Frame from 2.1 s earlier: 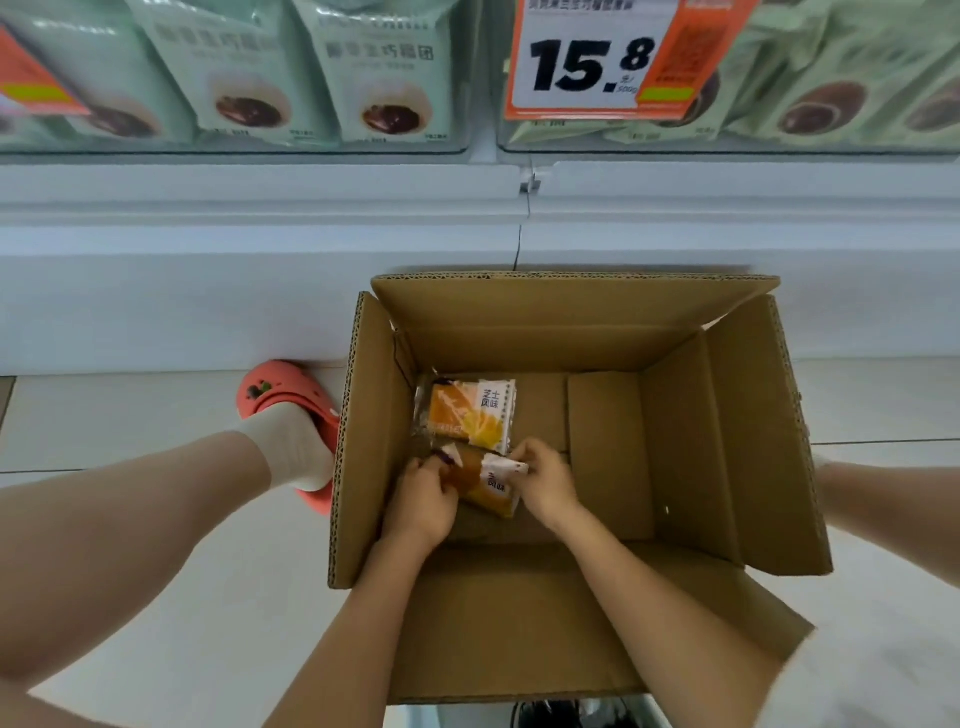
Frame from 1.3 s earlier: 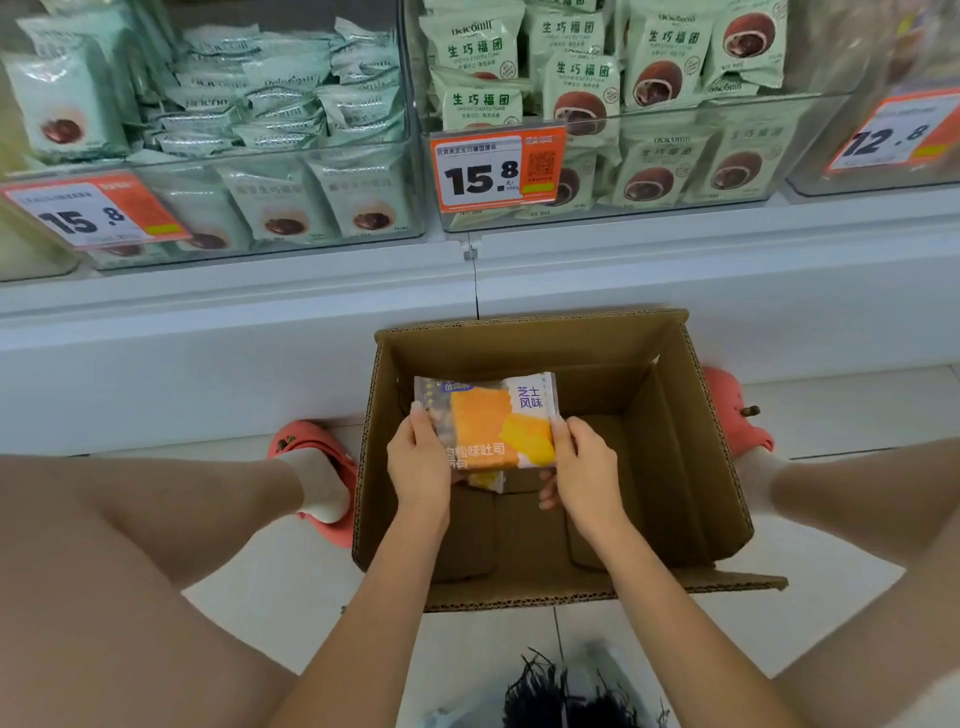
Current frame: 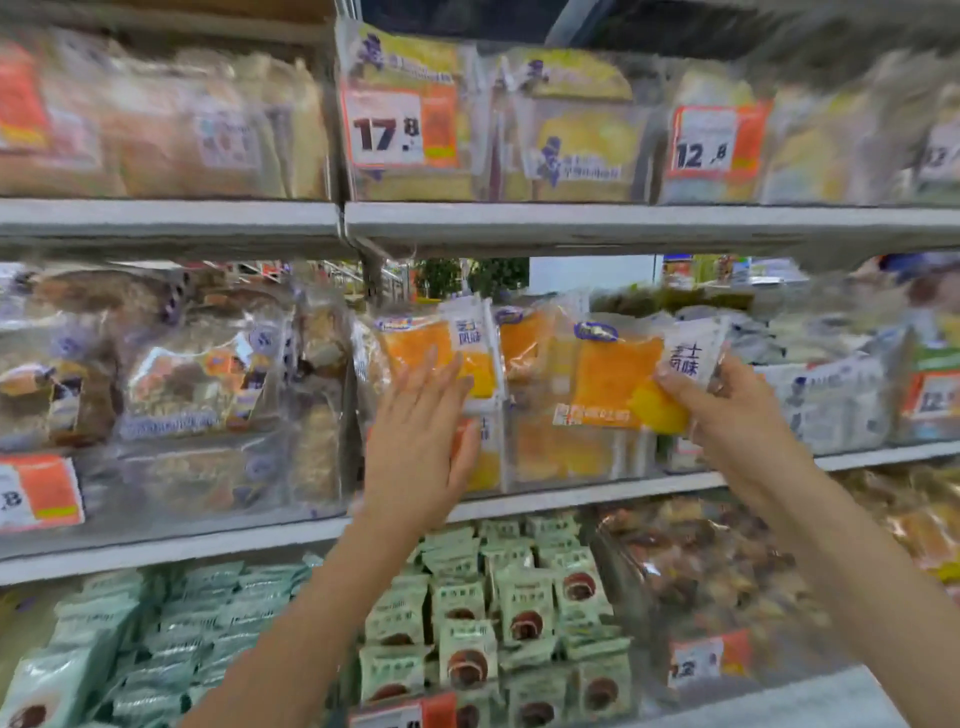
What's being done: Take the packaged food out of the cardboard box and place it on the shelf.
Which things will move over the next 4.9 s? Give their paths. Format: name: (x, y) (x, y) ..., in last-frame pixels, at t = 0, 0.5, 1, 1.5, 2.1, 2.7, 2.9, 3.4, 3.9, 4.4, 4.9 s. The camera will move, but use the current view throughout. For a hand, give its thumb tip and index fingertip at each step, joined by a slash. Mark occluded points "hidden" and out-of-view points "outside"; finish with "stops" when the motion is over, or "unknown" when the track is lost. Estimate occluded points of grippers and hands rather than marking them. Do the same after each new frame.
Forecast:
orange cheese toast packet: (636, 375) (544, 342) (544, 341) (537, 349) stops
orange cheese toast packet: outside outside outside outside outside outside outside outside outside (530, 652) (601, 326)
left hand: (475, 405)/(467, 376) (490, 387)/(476, 357) (487, 389)/(475, 363) (493, 664)/(503, 633) outside outside outside outside outside (409, 585)/(457, 629) (464, 393)/(460, 348)
right hand: (643, 361)/(654, 355) (551, 330)/(585, 312) (554, 335)/(613, 299) (530, 582)/(530, 548) outside outside outside outside outside (572, 628)/(560, 616) (633, 280)/(625, 286)

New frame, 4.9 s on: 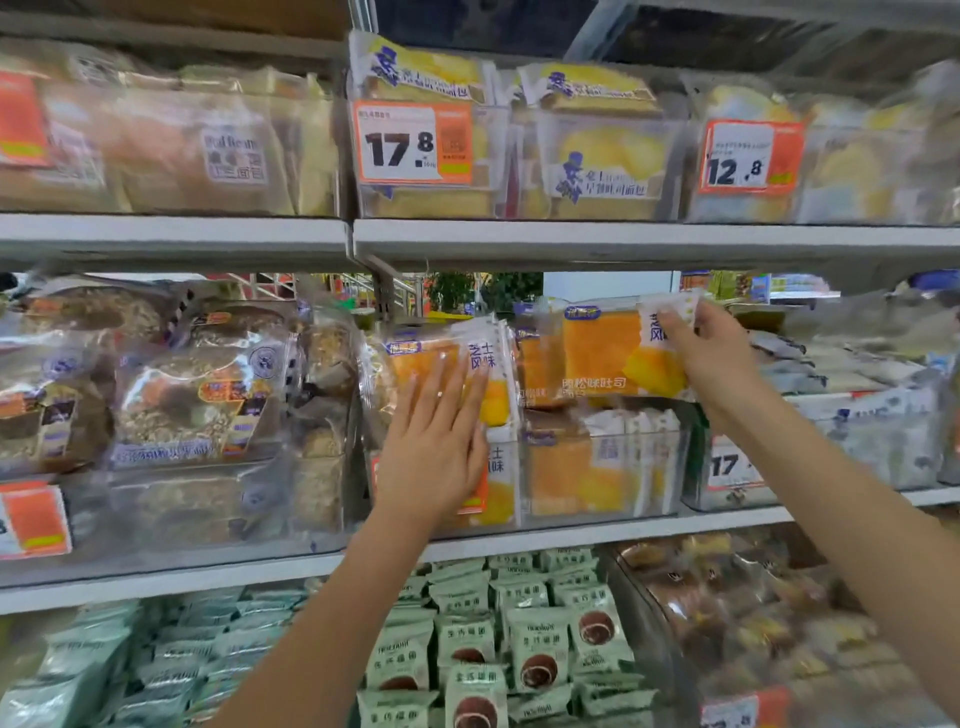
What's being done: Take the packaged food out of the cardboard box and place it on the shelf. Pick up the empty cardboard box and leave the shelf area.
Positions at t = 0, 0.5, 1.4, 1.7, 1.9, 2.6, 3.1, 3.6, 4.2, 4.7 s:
orange cheese toast packet: (626, 350) (568, 369) (563, 368) (550, 368) (547, 367) hidden hidden hidden hidden hidden
left hand: (477, 419)/(474, 370) (476, 419)/(474, 371) (480, 424)/(463, 366) (498, 394)/(480, 325) (503, 399)/(489, 334) outside outside unknown
right hand: (662, 302)/(653, 307) (587, 333)/(622, 318) (550, 386)/(593, 334) (537, 359)/(554, 294) (529, 366)/(543, 310) outside outside outside unknown

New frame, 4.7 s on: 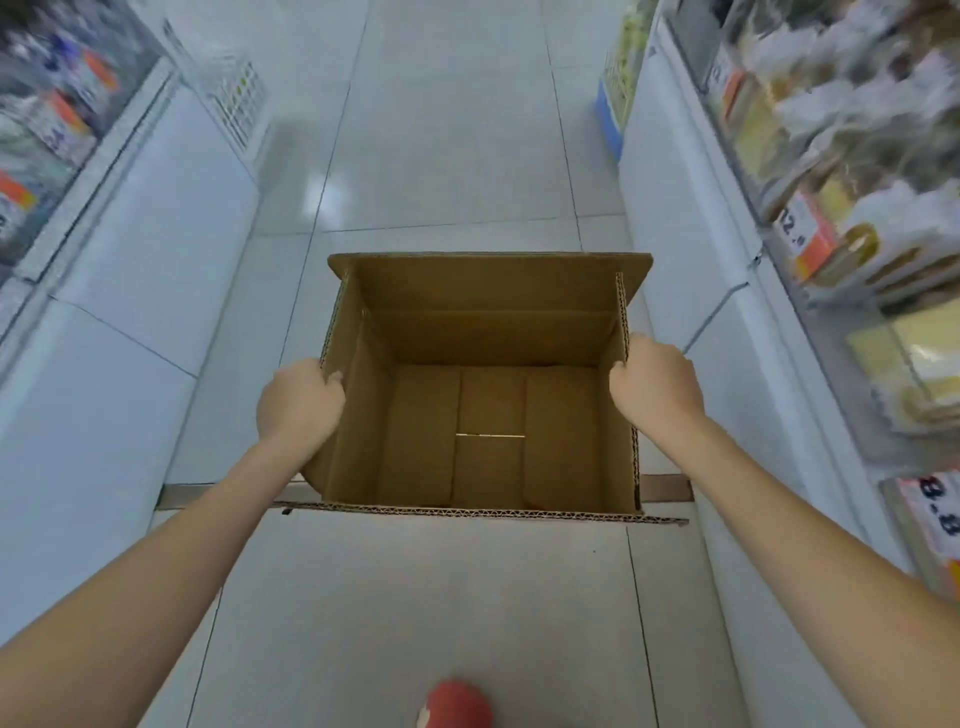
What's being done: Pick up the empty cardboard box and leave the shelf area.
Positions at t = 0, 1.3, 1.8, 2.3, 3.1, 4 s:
open brown cardboard box: (483, 393) outside outside outside outside outside
left hand: (333, 366)/(323, 386) outside outside outside outside (171, 9)/(173, 22)
right hand: (637, 362)/(631, 369) outside outside outside outside outside

